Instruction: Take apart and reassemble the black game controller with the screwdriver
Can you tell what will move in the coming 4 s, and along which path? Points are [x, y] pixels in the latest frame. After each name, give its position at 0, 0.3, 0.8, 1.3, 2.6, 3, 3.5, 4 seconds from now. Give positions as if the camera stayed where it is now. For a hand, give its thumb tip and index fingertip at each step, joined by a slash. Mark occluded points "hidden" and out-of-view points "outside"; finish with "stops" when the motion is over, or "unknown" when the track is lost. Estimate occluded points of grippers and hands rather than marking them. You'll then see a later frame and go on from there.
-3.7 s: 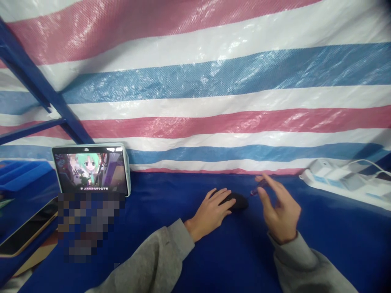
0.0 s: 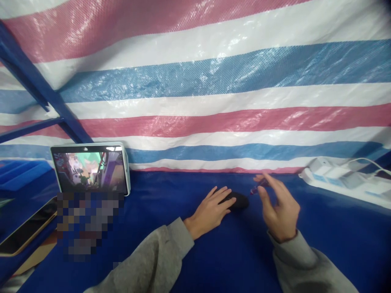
small screwdriver with clear and red handle: [255, 189] [255, 189] [255, 190] [256, 189] [256, 188] [256, 189] [251, 196] [232, 221]
black mouse-like controller base: [233, 199] [234, 200] [233, 200] [234, 200] [234, 200] [234, 200] [231, 197] [225, 193]
black mouse-like controller top shell: [237, 206] [237, 206] [237, 206] [237, 207] [237, 206] [237, 206] [233, 204] [229, 199]
left hand: [229, 210]/[237, 200] [229, 211]/[237, 201] [229, 210]/[237, 201] [230, 210]/[237, 201] [230, 210]/[237, 201] [230, 210]/[237, 201] [229, 208]/[234, 192] [226, 199]/[227, 186]
right hand: [260, 187]/[261, 171] [258, 187]/[261, 172] [259, 186]/[262, 173] [262, 187]/[262, 173] [259, 187]/[264, 171] [258, 186]/[267, 169] [253, 190]/[258, 178] [236, 222]/[238, 219]

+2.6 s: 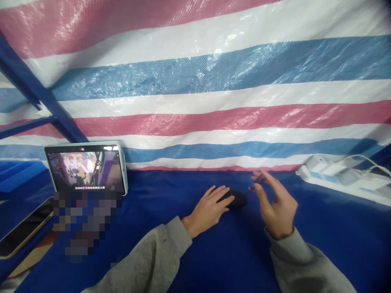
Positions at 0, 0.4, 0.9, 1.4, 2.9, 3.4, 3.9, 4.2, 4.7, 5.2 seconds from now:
small screwdriver with clear and red handle: [254, 186] [253, 187] [248, 194] [230, 219] [226, 226] stops
black mouse-like controller base: [232, 198] [232, 198] [229, 195] [223, 191] [225, 207] [226, 207] [226, 207] [226, 207] [228, 211] [229, 208]
black mouse-like controller top shell: [235, 204] [235, 205] [231, 202] [226, 197] [226, 198] [227, 199] [227, 198] [227, 199] [228, 201] [228, 193]
left hand: [227, 208]/[235, 199] [227, 208]/[235, 199] [227, 206]/[231, 191] [223, 197]/[225, 184] [220, 201]/[224, 199] [219, 202]/[225, 201] [220, 201]/[224, 200] [222, 203]/[225, 196] [227, 214]/[225, 192] [221, 201]/[223, 187]
right hand: [256, 185]/[261, 169] [256, 184]/[264, 167] [251, 188]/[256, 176] [234, 220]/[236, 217] [230, 206]/[227, 191] [230, 206]/[227, 191] [230, 206]/[227, 191] [230, 206]/[226, 191] [230, 211]/[226, 192] [237, 196]/[232, 185]

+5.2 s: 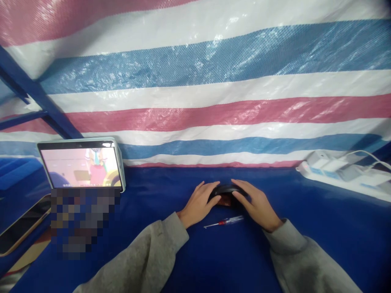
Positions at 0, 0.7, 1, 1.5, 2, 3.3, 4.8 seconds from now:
black mouse-like controller top shell: [227, 190] [224, 185] [225, 184] [223, 179] stops
small green and brown circuit board: [225, 199] [225, 199] [224, 200] [229, 191] [229, 188] [229, 187] [231, 190]
left hand: [220, 197]/[222, 183] [214, 192]/[213, 183] [221, 202]/[219, 195] [227, 195]/[227, 186] [222, 194]/[225, 182] [221, 193]/[225, 181] [224, 198]/[223, 180]
right hand: [236, 192]/[231, 181] [238, 188]/[232, 181] [238, 187]/[233, 181] [232, 198]/[230, 184] [236, 194]/[234, 179] [237, 194]/[234, 179] [239, 193]/[242, 207]

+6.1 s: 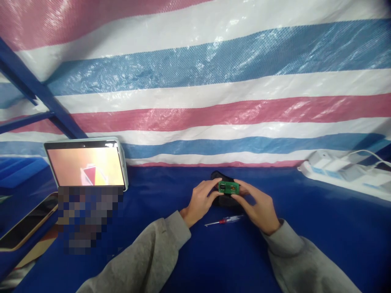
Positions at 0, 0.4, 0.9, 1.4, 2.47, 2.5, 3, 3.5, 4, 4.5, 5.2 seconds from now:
black mouse-like controller top shell: [223, 177] [223, 177] [223, 177] [223, 177] [223, 177] [223, 177] [223, 177] [223, 177] [226, 183] [229, 184] [230, 187]
small green and brown circuit board: [229, 187] [230, 187] [230, 187] [230, 187] [231, 186] [231, 187] [231, 191] [223, 198] stops
left hand: [222, 193]/[222, 180] [223, 194]/[223, 178] [224, 194]/[223, 178] [223, 194]/[223, 177] [224, 195]/[225, 181] [224, 195]/[225, 181] [225, 196]/[226, 186] [219, 199]/[221, 194] [218, 200]/[221, 195] [218, 199]/[220, 194] [223, 196]/[219, 175]
right hand: [234, 195]/[234, 181] [235, 194]/[235, 181] [235, 194]/[235, 180] [236, 194]/[235, 181] [238, 190]/[241, 203] [239, 190]/[242, 204] [241, 188]/[245, 205] [244, 186]/[245, 199] [240, 188]/[237, 182] [238, 188]/[235, 186] [246, 181]/[242, 183]

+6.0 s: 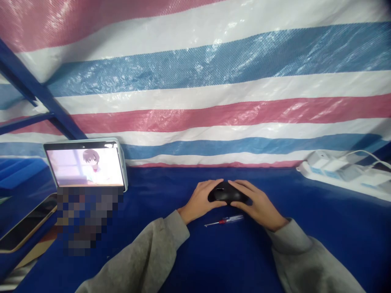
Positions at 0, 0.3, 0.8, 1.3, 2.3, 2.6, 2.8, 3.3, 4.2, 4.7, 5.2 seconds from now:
small screwdriver with clear and red handle: [225, 221] [225, 221] [225, 221] [225, 221] [225, 221] [225, 221] [225, 221] [225, 221] [229, 200] [235, 186] [234, 186]
black mouse-like controller base: [229, 203] [229, 203] [227, 205] [227, 205] [227, 205] [227, 204] [228, 190] [227, 191] [222, 190] stops
left hand: [227, 205]/[224, 180] [223, 209]/[222, 177] [224, 209]/[222, 179] [224, 207]/[222, 179] [225, 207]/[224, 182] [226, 205]/[222, 180] [223, 195]/[218, 179] [224, 196]/[226, 183] [205, 176]/[212, 178] [216, 186]/[217, 185] [214, 185]/[214, 186]
right hand: [233, 201]/[228, 182] [233, 200]/[229, 183] [230, 203]/[224, 187] [230, 203]/[222, 187] [230, 202]/[222, 188] [230, 201]/[224, 183] [233, 196]/[230, 182] [234, 189]/[233, 185] [238, 201]/[240, 201] [245, 188]/[246, 185] [245, 189]/[245, 185]

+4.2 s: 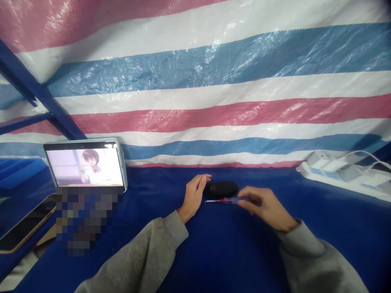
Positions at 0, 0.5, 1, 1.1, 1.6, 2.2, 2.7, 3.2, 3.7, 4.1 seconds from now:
small screwdriver with clear and red handle: [228, 200] [234, 186] [234, 186] [233, 186] [234, 187] [235, 188] [238, 187] [246, 172] [246, 177] [244, 180]
black mouse-like controller top shell: [222, 195] [222, 195] [222, 195] [222, 195] [222, 195] [222, 195] [224, 197] [229, 197] stops
left hand: [204, 176]/[212, 178] [215, 187]/[217, 185] [213, 186]/[214, 186] [214, 186]/[214, 186] [216, 189]/[218, 186] [216, 189]/[218, 185] [218, 192]/[216, 179] [223, 200]/[231, 189] stops
right hand: [237, 201]/[239, 201] [244, 188]/[245, 185] [244, 189]/[245, 185] [244, 190]/[244, 185] [245, 188]/[244, 184] [244, 188]/[243, 185] [246, 186]/[242, 184] [245, 166]/[245, 173] [244, 172]/[245, 178] [244, 179]/[248, 167]

